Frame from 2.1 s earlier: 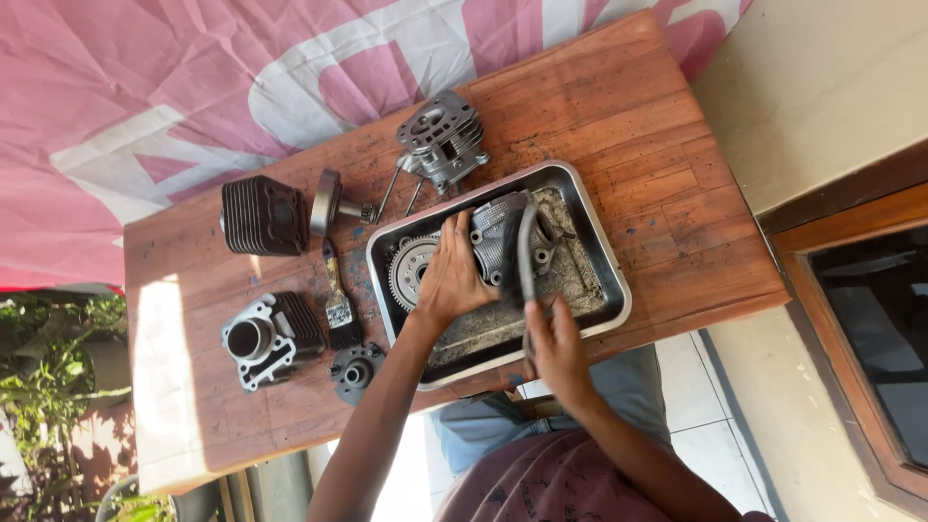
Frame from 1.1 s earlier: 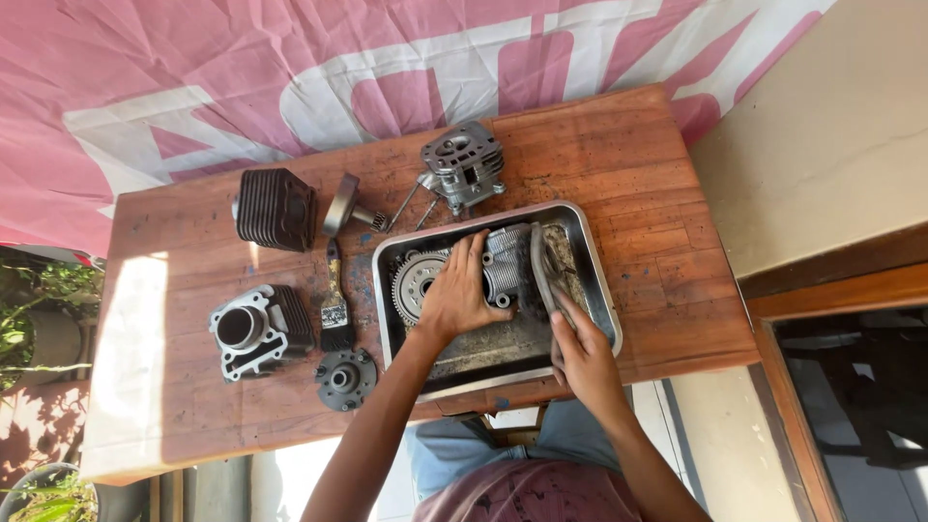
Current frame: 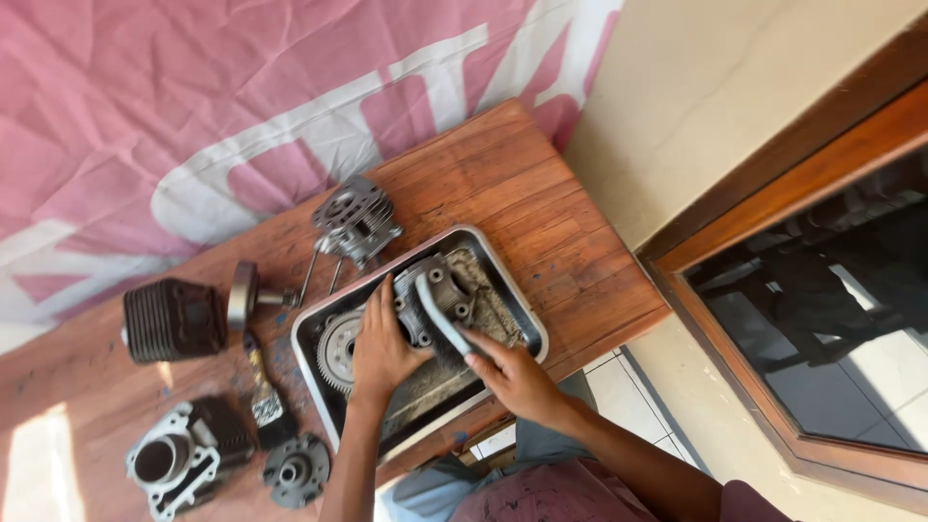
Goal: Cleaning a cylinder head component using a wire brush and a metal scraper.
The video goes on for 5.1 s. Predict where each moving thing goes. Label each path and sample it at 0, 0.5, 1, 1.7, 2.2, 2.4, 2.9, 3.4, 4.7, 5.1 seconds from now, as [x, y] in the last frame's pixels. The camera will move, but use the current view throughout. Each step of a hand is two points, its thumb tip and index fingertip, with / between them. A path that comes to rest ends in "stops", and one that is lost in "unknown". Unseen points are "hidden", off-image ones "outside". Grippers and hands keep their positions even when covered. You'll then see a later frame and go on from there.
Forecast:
grey-handled wire brush: [442, 322] [445, 290] [432, 288] [432, 291] [437, 298] [455, 325] [432, 297] [405, 283] [430, 294] [437, 287]
left hand: [437, 353]/[388, 275] [451, 343]/[375, 293] [446, 337]/[377, 285] [448, 343]/[382, 293] [454, 347]/[390, 287] [456, 347]/[384, 285] [445, 345]/[379, 289] stops
right hand: [469, 355]/[457, 327] [464, 333]/[460, 297] [461, 324]/[451, 294] [465, 327]/[455, 299] [461, 336]/[452, 316] [482, 361]/[468, 338] [457, 324]/[446, 302] [436, 311]/[424, 294] [466, 290]/[456, 279] [473, 273]/[462, 270]

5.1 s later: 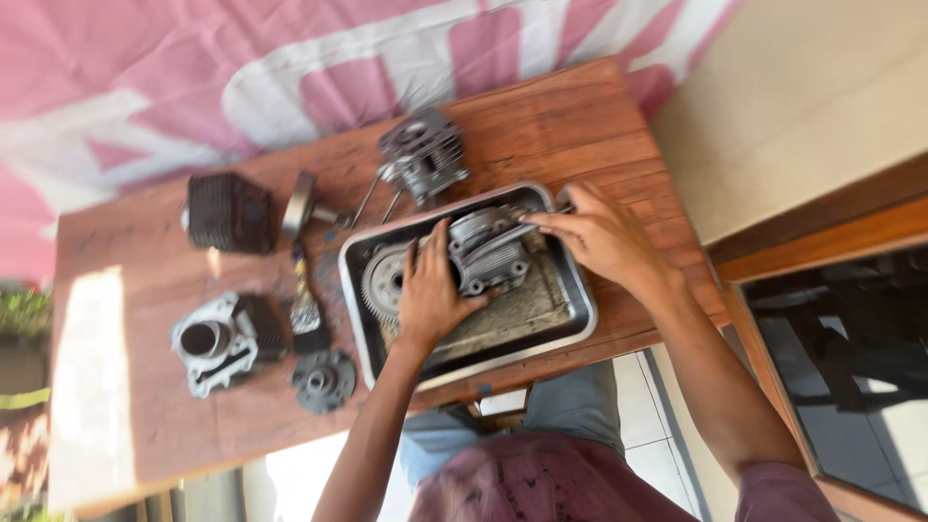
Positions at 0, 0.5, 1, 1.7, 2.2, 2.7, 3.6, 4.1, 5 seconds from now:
grey-handled wire brush: [508, 236] [487, 247] [515, 243] [502, 248] [509, 240] [490, 247] [498, 245] [492, 260] [496, 251]
right hand: [549, 230]/[538, 225] [522, 228]/[501, 231] [557, 228]/[533, 229] [554, 240]/[523, 238] [559, 226]/[519, 219] [527, 228]/[498, 232] [528, 213]/[496, 224] [516, 229]/[487, 242] [526, 218]/[497, 230]

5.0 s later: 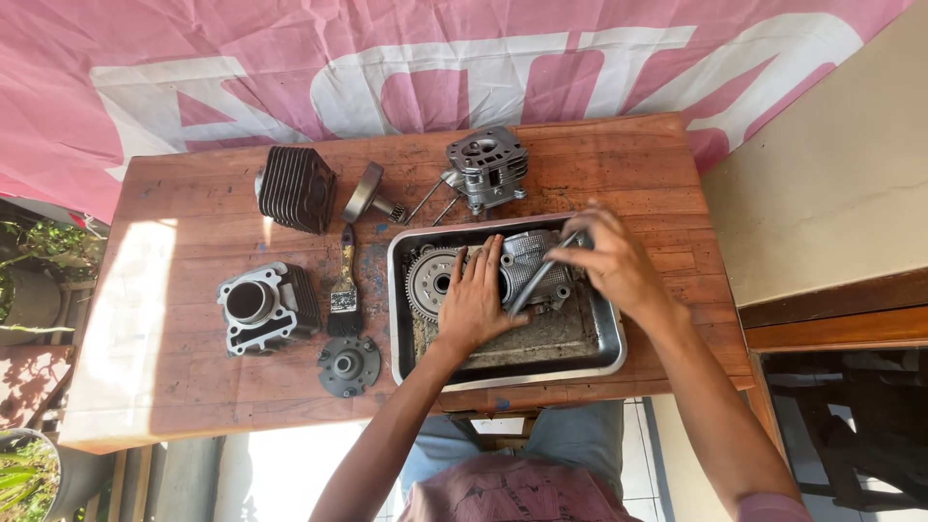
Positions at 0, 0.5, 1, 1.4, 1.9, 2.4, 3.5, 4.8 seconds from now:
grey-handled wire brush: [544, 270] [536, 291] [531, 278] [533, 277] [537, 265] [531, 273] [552, 260] [554, 281]
left hand: [537, 318]/[496, 234] [517, 299]/[501, 227] [533, 318]/[497, 232] [535, 314]/[495, 234] [535, 313]/[496, 235] [535, 310]/[496, 234] [524, 316]/[509, 233] [505, 287]/[523, 243]
right hand: [578, 244]/[548, 250] [566, 260]/[537, 269] [565, 251]/[534, 259] [568, 250]/[537, 258] [572, 239]/[539, 247] [564, 245]/[532, 254] [590, 234]/[556, 239] [600, 263]/[561, 262]

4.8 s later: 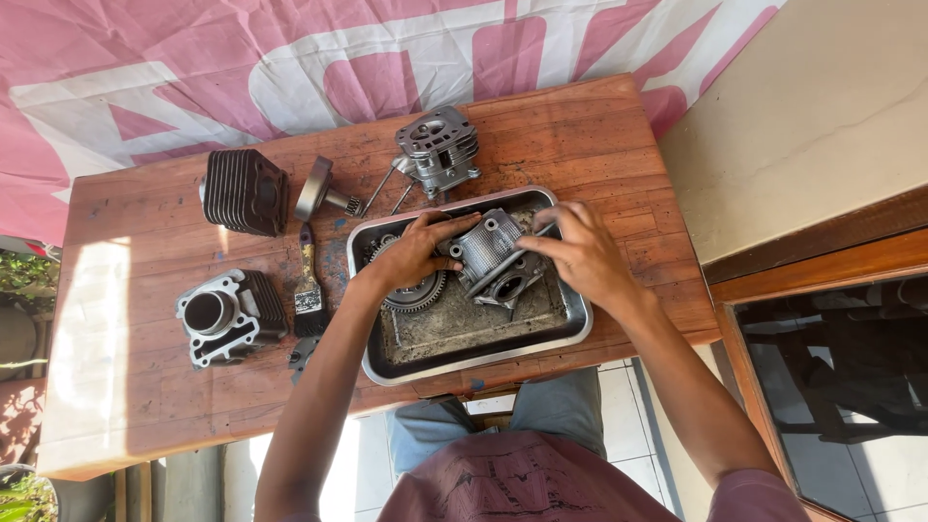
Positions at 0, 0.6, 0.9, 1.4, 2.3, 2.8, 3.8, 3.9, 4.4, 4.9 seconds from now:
grey-handled wire brush: [512, 258] [514, 257] [530, 247] [493, 261] [505, 255] [535, 230] [509, 240] [499, 247] [516, 234] [491, 258]
left hand: [463, 270]/[476, 224] [459, 293]/[471, 217] [507, 303]/[461, 218] [503, 285]/[459, 214] [506, 307]/[467, 221] [504, 311]/[463, 216] [505, 309]/[465, 217] [504, 309]/[465, 217] [503, 310]/[466, 218] [499, 303]/[459, 213]
right hand: [555, 235]/[516, 239] [560, 240]/[525, 240] [575, 232]/[544, 232] [540, 244]/[509, 246] [544, 238]/[513, 239] [566, 217]/[554, 218] [544, 226]/[523, 225] [535, 232]/[514, 231] [555, 221]/[531, 217] [530, 229]/[491, 236]

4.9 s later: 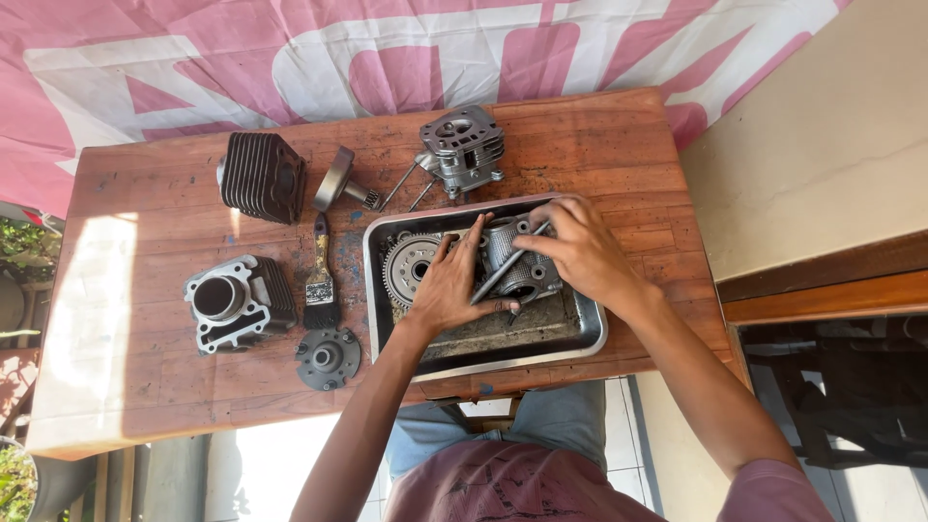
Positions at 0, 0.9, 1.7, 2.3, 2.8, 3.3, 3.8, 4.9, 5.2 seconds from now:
grey-handled wire brush: [510, 262] [519, 249] [518, 255] [538, 242] [544, 284] [559, 294] [538, 277] [510, 255] [510, 250]
right hand: [551, 235]/[513, 240] [559, 216]/[526, 224] [557, 234]/[519, 235] [585, 237]/[551, 228] [567, 298]/[566, 283] [581, 331]/[587, 309] [560, 298]/[560, 288] [504, 263]/[487, 253] [519, 267]/[487, 268]

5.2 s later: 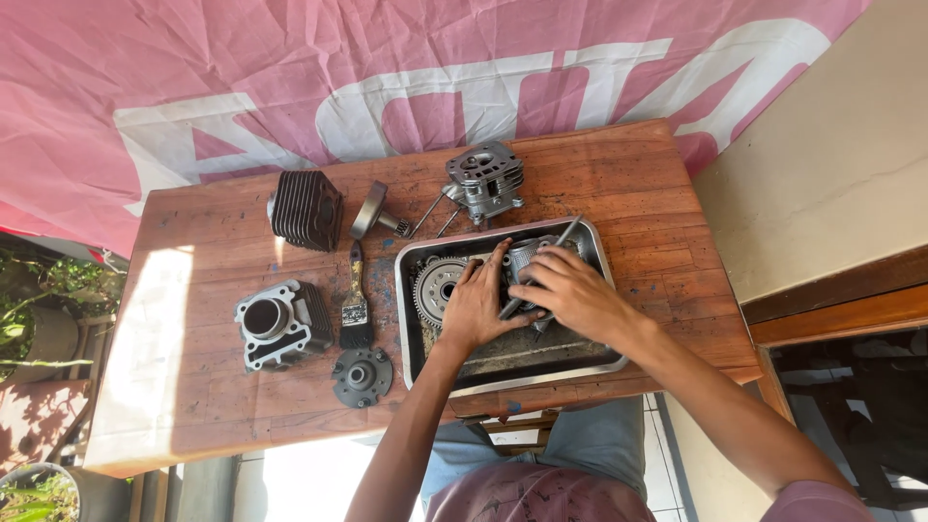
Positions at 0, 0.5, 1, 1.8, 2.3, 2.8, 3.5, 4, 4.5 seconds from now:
grey-handled wire brush: [536, 270] [549, 251] [548, 274] [609, 329] [576, 321] [589, 325] [593, 321] [614, 328] [625, 330]
left hand: [537, 320]/[503, 245] [538, 320]/[502, 247] [536, 317]/[503, 247] [538, 316]/[505, 247] [538, 317]/[503, 245] [538, 318]/[501, 239] [532, 308]/[545, 262] [528, 303]/[553, 271] [510, 279]/[529, 244]
right hand: [546, 286]/[515, 287] [555, 262]/[523, 265] [551, 284]/[522, 290] [619, 301]/[616, 295] [600, 298]/[601, 296] [607, 297]/[605, 298] [608, 297]/[609, 298] [630, 299]/[624, 299] [641, 298]/[635, 299]

